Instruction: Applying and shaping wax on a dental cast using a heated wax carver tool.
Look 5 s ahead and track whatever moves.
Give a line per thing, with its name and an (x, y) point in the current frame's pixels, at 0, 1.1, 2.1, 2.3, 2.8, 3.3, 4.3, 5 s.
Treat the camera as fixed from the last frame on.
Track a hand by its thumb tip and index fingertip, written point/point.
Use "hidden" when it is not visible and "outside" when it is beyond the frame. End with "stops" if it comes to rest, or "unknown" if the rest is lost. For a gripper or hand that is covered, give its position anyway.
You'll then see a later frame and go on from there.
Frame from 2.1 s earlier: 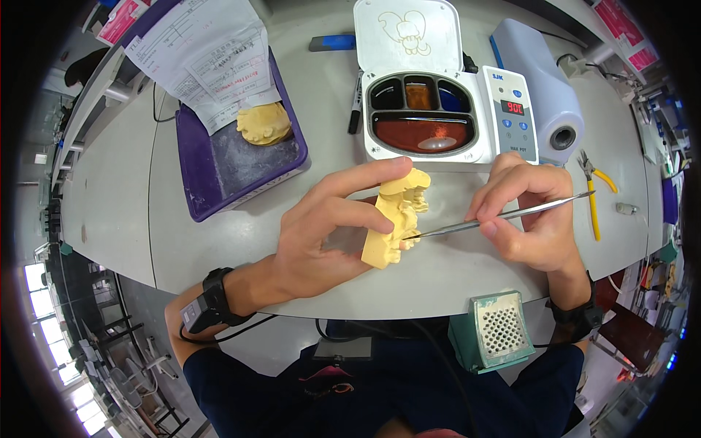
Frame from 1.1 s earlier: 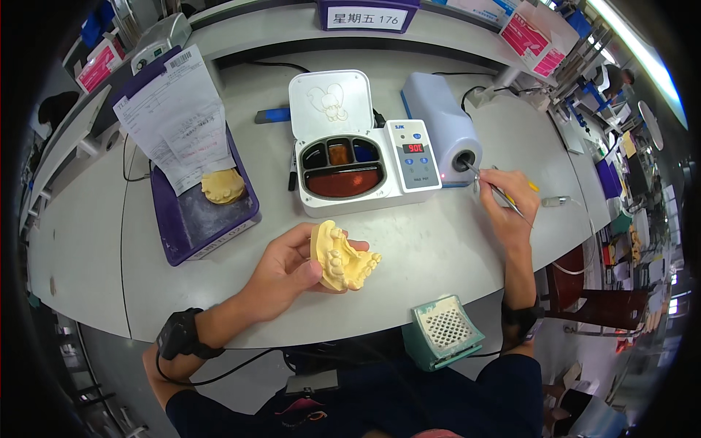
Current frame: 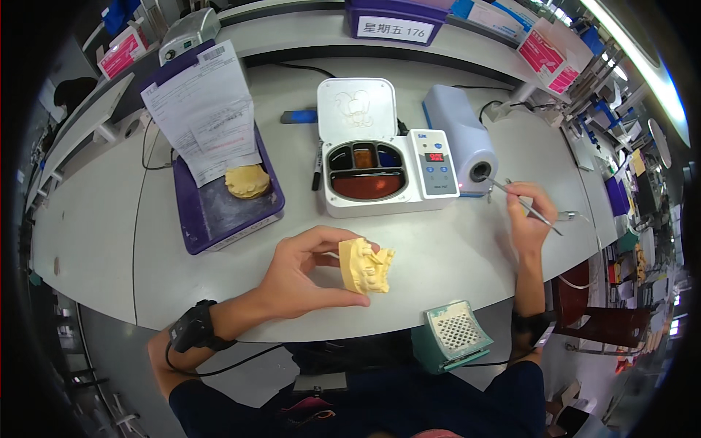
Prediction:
yellow plaster dental cast with pink wax: (365, 266) (350, 236) (347, 236) (346, 235) (348, 234) (347, 232) hidden (341, 237)
metal double-ended wax carver: (524, 204) (433, 228) (429, 233) (429, 231) (431, 234) (428, 236) (431, 234) (446, 216)
left hand: (365, 301)/(364, 246) (352, 265)/(344, 227) (349, 265)/(342, 233) stops
right hand: (512, 194)/(513, 189) (431, 232)/(432, 224) (423, 243)/(421, 233) (424, 240)/(422, 230) (424, 244)/(425, 233) (426, 245)/(426, 236) (428, 242)/(430, 234) (443, 213)/(447, 207)

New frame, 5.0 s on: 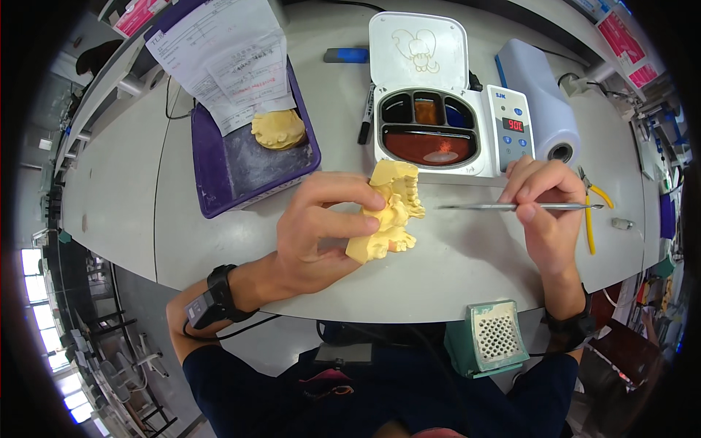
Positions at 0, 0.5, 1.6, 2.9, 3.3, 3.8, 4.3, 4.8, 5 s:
yellow plaster dental cast with pink wax: (388, 212) (389, 209) (396, 231) (395, 225) (395, 227) (395, 227) (392, 223) stops
metal double-ended wax carver: (521, 207) (543, 195) (522, 185) (501, 225) (501, 227) (500, 229) (528, 188) (521, 182) (521, 198)
left hand: (393, 246)/(373, 222) (392, 247)/(370, 213) (388, 265)/(380, 230) (388, 259)/(373, 215) (387, 262)/(374, 215) (387, 261)/(375, 217) (384, 259)/(367, 211) (388, 261)/(368, 192) (387, 259)/(367, 190)
right hand: (519, 202)/(524, 196) (526, 204)/(532, 192) (502, 180)/(503, 170) (487, 232)/(490, 226) (486, 234)/(489, 227) (487, 235)/(491, 229) (514, 191)/(517, 186) (506, 180)/(508, 172) (510, 198)/(513, 188)

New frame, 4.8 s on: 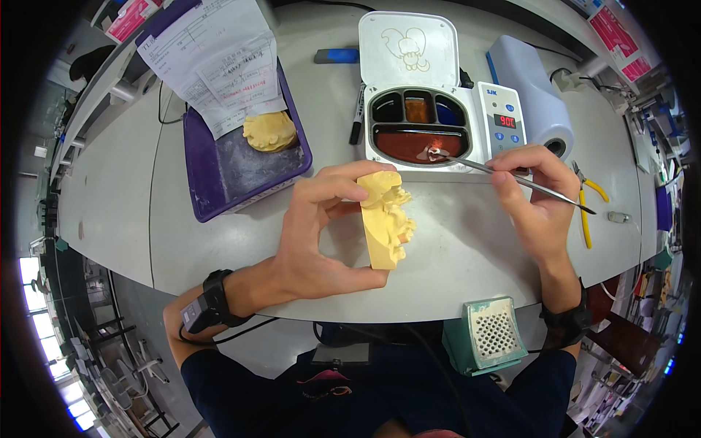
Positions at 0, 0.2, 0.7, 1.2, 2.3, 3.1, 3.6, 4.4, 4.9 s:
metal double-ended wax carver: (515, 178) (516, 195) (492, 220) (491, 221) (496, 215) (490, 221) (489, 223) (491, 221) (518, 179)
left hand: (383, 261)/(360, 193) (382, 260)/(359, 191) (386, 267)/(369, 192) (388, 269)/(375, 198) (381, 258)/(374, 177) (377, 261)/(390, 182) (381, 262)/(392, 189) (383, 261)/(391, 186) (378, 259)/(373, 167)
right hand: (500, 177)/(501, 169) (504, 196)/(507, 185) (480, 229)/(480, 221) (481, 230)/(481, 224) (489, 221)/(491, 212) (479, 228)/(480, 220) (474, 232)/(474, 224) (478, 231)/(478, 222) (500, 173)/(501, 166)

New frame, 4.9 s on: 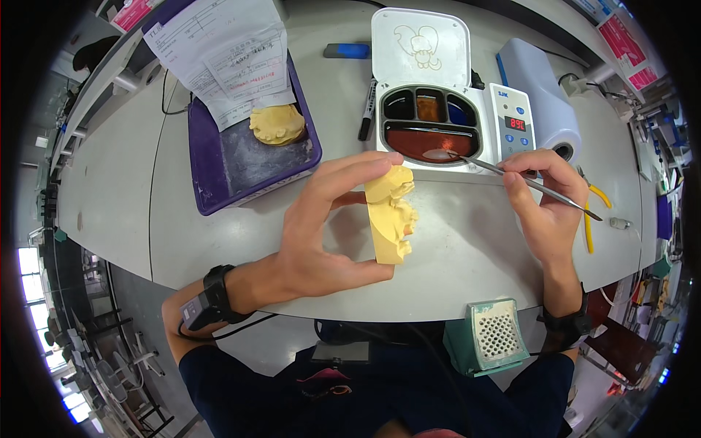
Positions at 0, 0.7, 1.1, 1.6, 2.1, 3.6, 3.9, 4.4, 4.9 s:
yellow plaster dental cast with pink wax: (391, 214) (396, 215) (396, 216) (395, 219) (403, 221) (399, 263) (399, 241) (397, 230) (394, 225)
metal double-ended wax carver: (526, 182) (497, 221) (497, 220) (498, 221) (538, 195) (534, 185) (525, 179) stops
left hand: (385, 257)/(386, 164) (386, 260)/(399, 171) (387, 261)/(399, 173) (391, 256)/(401, 176) (393, 258)/(404, 177) (405, 300)/(389, 258) (406, 279)/(388, 234) (401, 275)/(388, 225) (396, 275)/(385, 219)
right hand: (509, 175)/(510, 168) (486, 227)/(488, 218) (483, 228)/(483, 220) (483, 228)/(486, 222) (533, 194)/(538, 186) (513, 180)/(517, 173) (504, 174)/(507, 167) (503, 173)/(502, 164) (500, 175)/(500, 164)

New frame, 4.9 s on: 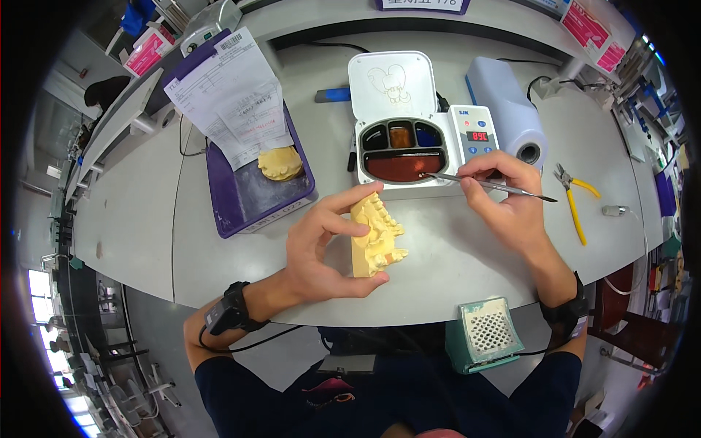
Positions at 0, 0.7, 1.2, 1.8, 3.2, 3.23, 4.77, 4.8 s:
metal double-ended wax carver: (491, 185) (472, 225) (465, 233) (464, 232) (468, 239) (467, 238) (568, 200) (568, 200)
left hand: (384, 279)/(365, 230) (376, 273)/(361, 213) (376, 277)/(362, 213) (377, 276)/(363, 212) (380, 278)/(361, 206) (379, 277)/(361, 206) (392, 282)/(404, 226) (390, 280)/(404, 223)
right hand: (469, 184)/(467, 174) (467, 228)/(467, 219) (459, 240)/(458, 229) (459, 241)/(458, 230) (458, 250)/(461, 243) (459, 250)/(461, 243) (556, 187)/(558, 181) (556, 188)/(558, 181)

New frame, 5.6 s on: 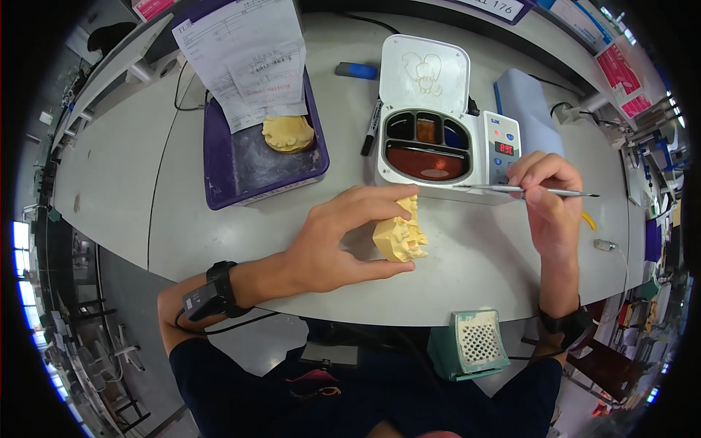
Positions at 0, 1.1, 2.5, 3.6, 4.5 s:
metal double-ended wax carver: (527, 191) (495, 239) (492, 245) (491, 242) (495, 239)
left hand: (400, 265)/(405, 216) (400, 271)/(418, 226) unknown
right hand: (531, 191)/(528, 184) (483, 246)/(488, 242) (486, 250)/(490, 246) (484, 248)/(489, 243) (488, 248)/(493, 241)

